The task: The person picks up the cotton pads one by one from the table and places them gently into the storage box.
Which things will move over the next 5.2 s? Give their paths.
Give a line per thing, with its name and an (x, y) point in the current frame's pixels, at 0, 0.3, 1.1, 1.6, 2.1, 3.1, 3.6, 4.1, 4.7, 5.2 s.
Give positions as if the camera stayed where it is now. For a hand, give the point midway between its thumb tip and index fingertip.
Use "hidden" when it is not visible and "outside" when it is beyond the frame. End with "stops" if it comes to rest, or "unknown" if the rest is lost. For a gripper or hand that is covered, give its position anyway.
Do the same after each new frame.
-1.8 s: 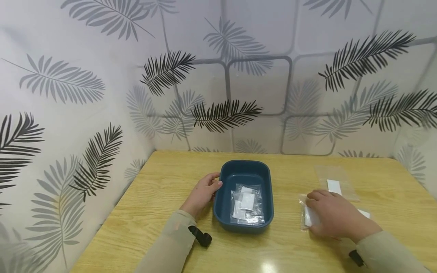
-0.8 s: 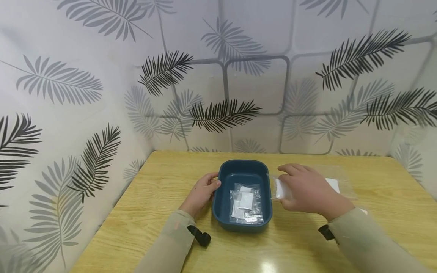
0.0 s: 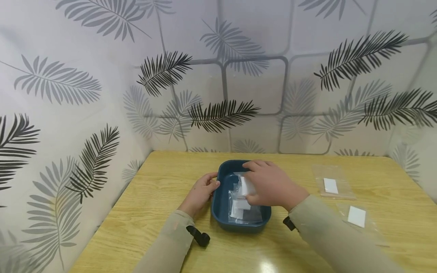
cotton pad in clear bag: (244, 186) (238, 187) (244, 201) stops
right hand: (246, 184) (238, 180) (247, 176) (266, 172) (283, 171) (319, 179) (320, 183) (321, 186) stops

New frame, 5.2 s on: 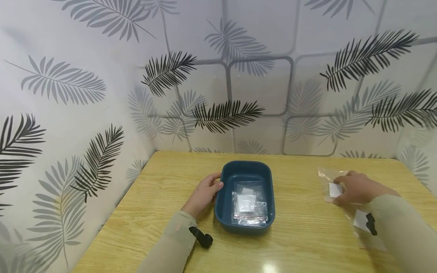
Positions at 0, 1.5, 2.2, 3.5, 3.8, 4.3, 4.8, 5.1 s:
cotton pad in clear bag: (335, 190) (295, 180) (270, 186) (245, 190) (244, 199) stops
right hand: (326, 189) (290, 180) (266, 185) (244, 188) (244, 187) (253, 185) (264, 186) (271, 185)

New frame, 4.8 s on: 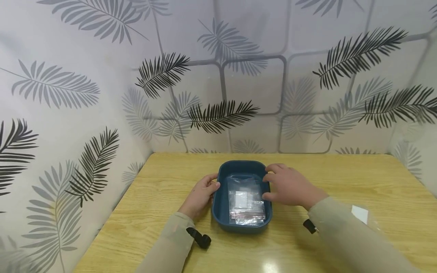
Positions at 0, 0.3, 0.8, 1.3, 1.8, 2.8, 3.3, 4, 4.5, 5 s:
cotton pad in clear bag: (360, 214) (360, 214) (360, 214) (360, 214) (360, 214) (352, 213) (344, 208) (308, 185) (284, 180) (261, 177)
right hand: (261, 185) (267, 184) (290, 185) (326, 194) (346, 210) (343, 207) (334, 202) (303, 181) (280, 176) (260, 174)

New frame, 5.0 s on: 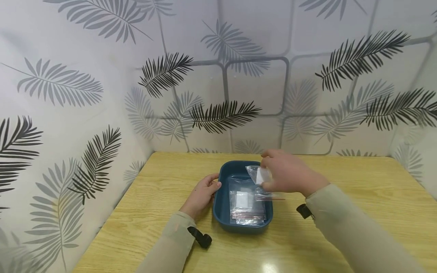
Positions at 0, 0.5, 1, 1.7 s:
cotton pad in clear bag: (263, 177) (250, 182) (247, 184) (247, 195)
right hand: (261, 174) (250, 179) (247, 179) (249, 174)

